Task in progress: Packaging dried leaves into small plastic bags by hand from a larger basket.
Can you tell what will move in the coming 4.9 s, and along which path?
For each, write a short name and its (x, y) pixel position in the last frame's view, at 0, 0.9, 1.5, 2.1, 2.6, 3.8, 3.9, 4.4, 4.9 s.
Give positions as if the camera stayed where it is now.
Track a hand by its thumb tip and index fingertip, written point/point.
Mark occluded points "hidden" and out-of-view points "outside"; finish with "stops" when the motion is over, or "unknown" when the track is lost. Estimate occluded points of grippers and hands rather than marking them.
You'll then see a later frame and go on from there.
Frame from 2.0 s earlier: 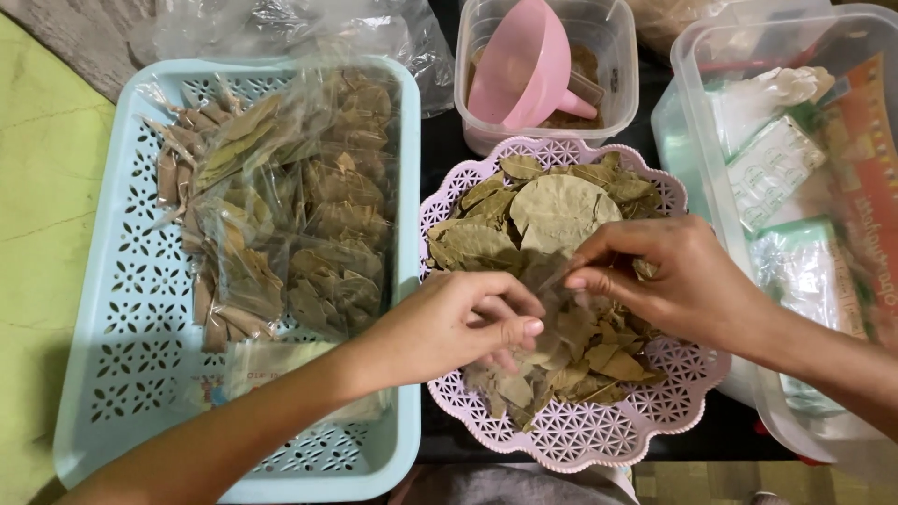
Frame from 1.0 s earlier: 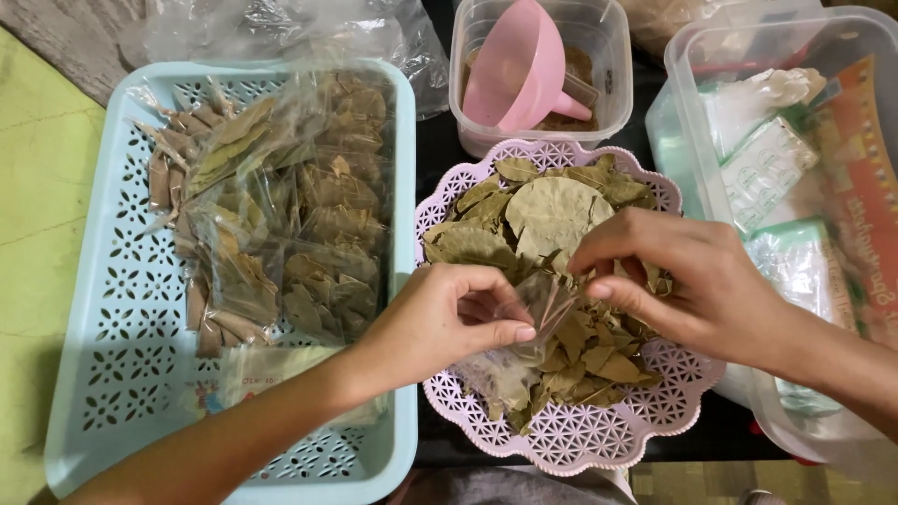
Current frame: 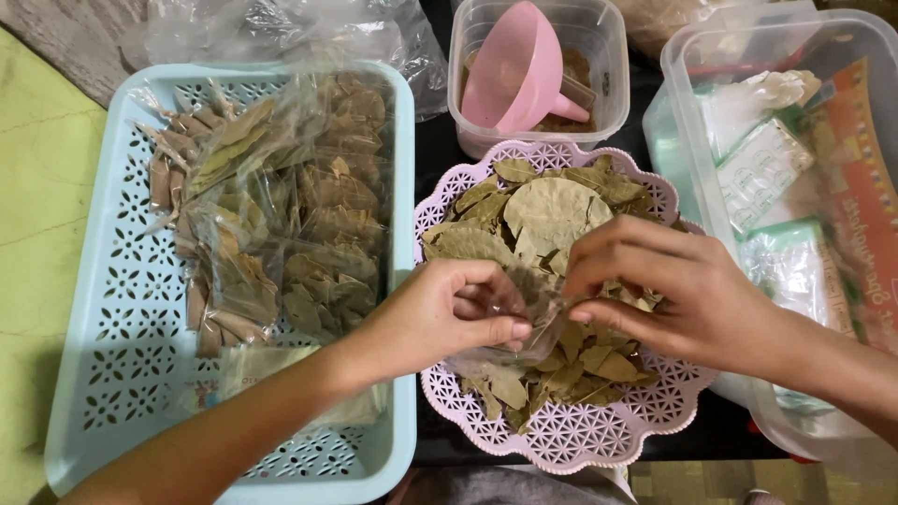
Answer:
small olive dried leaf: hidden hidden hidden hidden hidden (572, 260) (573, 250) (568, 291) (545, 308)
left hand: (521, 337)/(519, 319) (523, 339)/(524, 321) (525, 360)/(535, 325) (524, 352)/(528, 323) (519, 350)/(526, 326) (523, 348)/(526, 321) (523, 349)/(525, 322) (522, 347)/(527, 321) (519, 342)/(525, 321)
right hand: (574, 318)/(566, 295) (574, 348)/(573, 338) (574, 341)/(532, 348) (574, 356)/(558, 306) (588, 296)/(576, 266) (602, 253)/(595, 238) (606, 248)/(599, 233) (596, 298)/(580, 259) (588, 303)/(565, 277)

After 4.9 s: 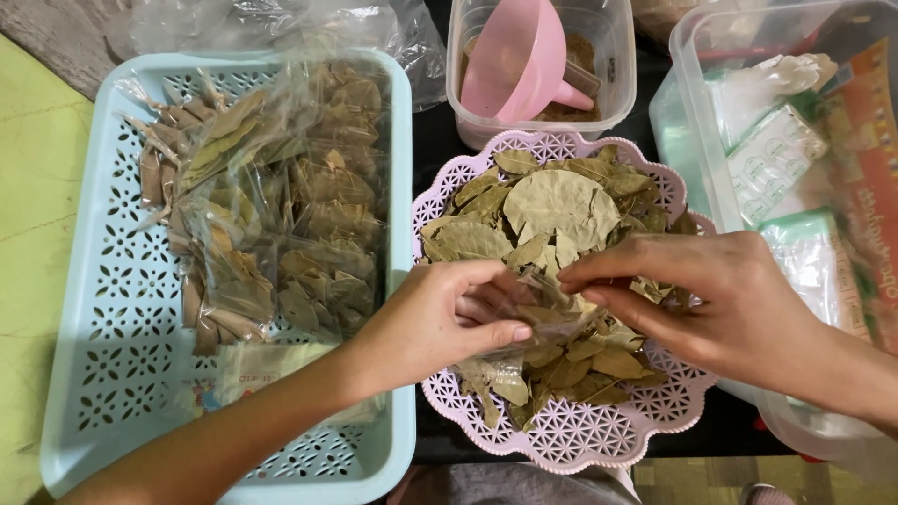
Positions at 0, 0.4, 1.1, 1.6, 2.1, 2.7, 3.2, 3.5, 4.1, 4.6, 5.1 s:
small olive dried leaf: (547, 306) (541, 323) (537, 322) (536, 323) hidden hidden hidden hidden hidden hidden hidden
tan dried leaf: hidden hidden (587, 254) (587, 268) (556, 284) (525, 300) (519, 303) (518, 302) (516, 302) hidden hidden
brown dried leaf: hidden hidden hidden hidden hidden hidden hidden (593, 233) (600, 273) (558, 311) (559, 314)
right hand: (592, 301)/(568, 275) (592, 285)/(569, 256) (616, 271)/(606, 228) (614, 285)/(616, 248) (595, 303)/(584, 277) (589, 281)/(578, 262) (583, 294)/(582, 279) (625, 251)/(628, 236) (627, 272)/(610, 249) (592, 312)/(570, 293) (589, 328)/(581, 248)

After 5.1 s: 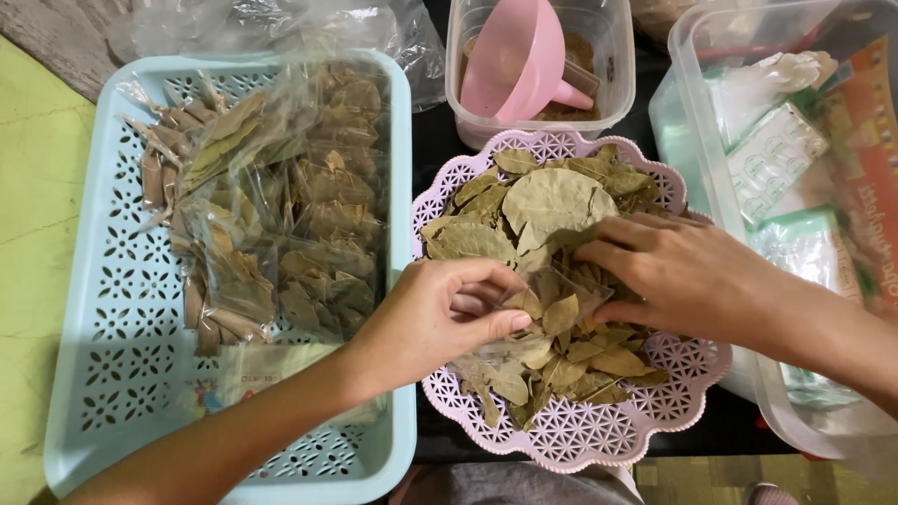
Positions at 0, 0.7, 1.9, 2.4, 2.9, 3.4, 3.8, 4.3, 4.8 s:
pinch of yellow-brown dried leaves: hidden (598, 246) (598, 285) (579, 302) (563, 308) (554, 306) (554, 305) (557, 305) hidden
broad tan dried leaf: hidden hidden hidden hidden hidden hidden hidden (598, 218) (625, 208)
right hand: (590, 327)/(581, 247) (630, 239)/(622, 220) (618, 282)/(604, 260) (609, 279)/(579, 247) (596, 303)/(578, 268) (552, 334)/(538, 290) (576, 285)/(556, 270) (634, 236)/(621, 227) (653, 227)/(656, 216)

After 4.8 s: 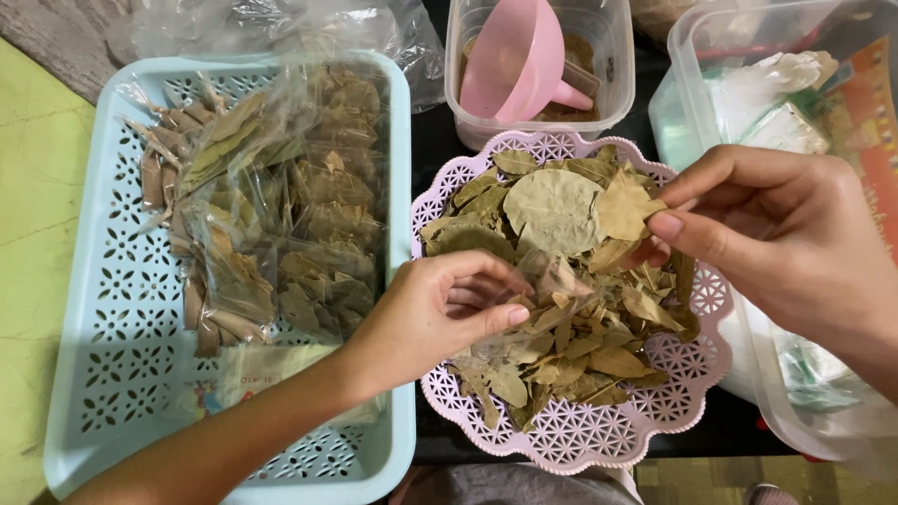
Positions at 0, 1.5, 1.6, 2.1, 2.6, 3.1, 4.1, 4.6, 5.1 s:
broad tan dried leaf: (624, 209) (598, 232) (607, 243) (614, 248) (553, 298) (542, 302) (540, 303) (540, 303) hidden
pair of long dried leaves: hidden hidden hidden hidden hidden hidden (595, 231) (614, 251) (553, 283)
right hand: (652, 228)/(655, 217) (639, 243)/(628, 206) (643, 234)/(628, 212) (649, 225)/(632, 210) (587, 299)/(575, 282) (627, 234)/(596, 237) (639, 245)/(627, 222) (647, 256)/(650, 232) (598, 302)/(588, 276)

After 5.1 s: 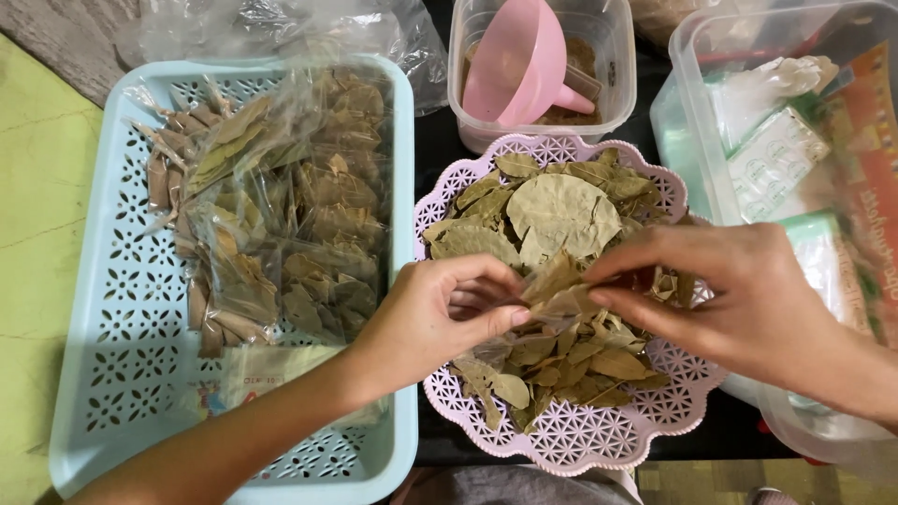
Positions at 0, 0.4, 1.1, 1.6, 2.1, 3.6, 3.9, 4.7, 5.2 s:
pair of long dried leaves: (556, 285) (536, 289) stops
left hand: (518, 324)/(523, 307) (521, 326)/(527, 304) (519, 314)/(524, 290) stops
right hand: (600, 305)/(590, 279) (583, 311)/(575, 284) (618, 262)/(581, 254) (600, 292)/(586, 285) (596, 308)/(596, 294) (612, 280)/(587, 253) (602, 280)/(581, 267) (589, 305)/(581, 264) (588, 291)/(571, 267)

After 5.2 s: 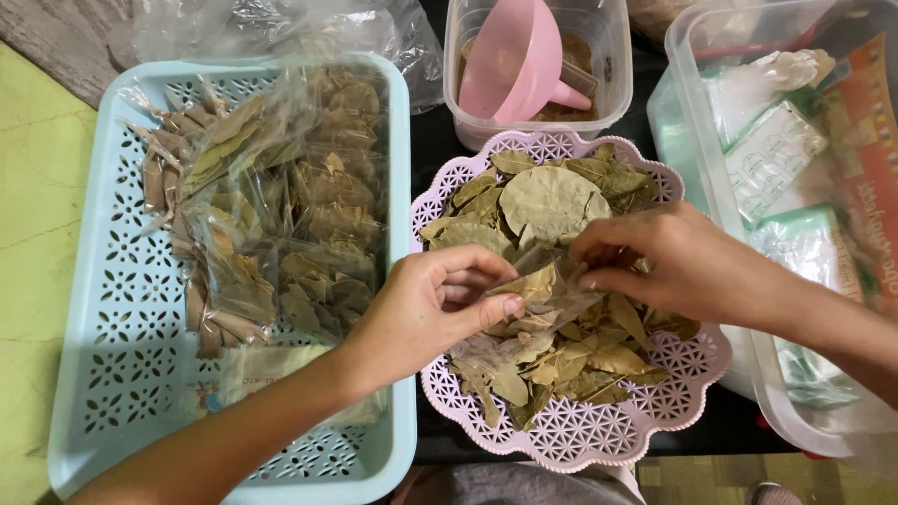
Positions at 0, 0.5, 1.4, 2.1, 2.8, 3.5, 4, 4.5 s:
small clear plastic bag: (536, 300) (534, 299) (534, 300) (531, 307) (527, 316) (532, 305) (528, 308) (522, 316)
bunch of dried leaves: hidden hidden (616, 213) (572, 262) (544, 297) (543, 294) (534, 297) (528, 311)
left hand: (516, 312)/(519, 288) (517, 312)/(521, 286) (515, 314)/(517, 287) (518, 316)/(523, 289) (518, 319)/(524, 295) (525, 329)/(531, 276) (517, 329)/(520, 273) (513, 316)/(522, 272)
right hand: (585, 288)/(568, 264) (573, 303)/(554, 254) (631, 234)/(635, 177) (595, 289)/(583, 233) (570, 302)/(562, 283) (579, 280)/(567, 263) (566, 304)/(528, 267) (584, 274)/(564, 265)

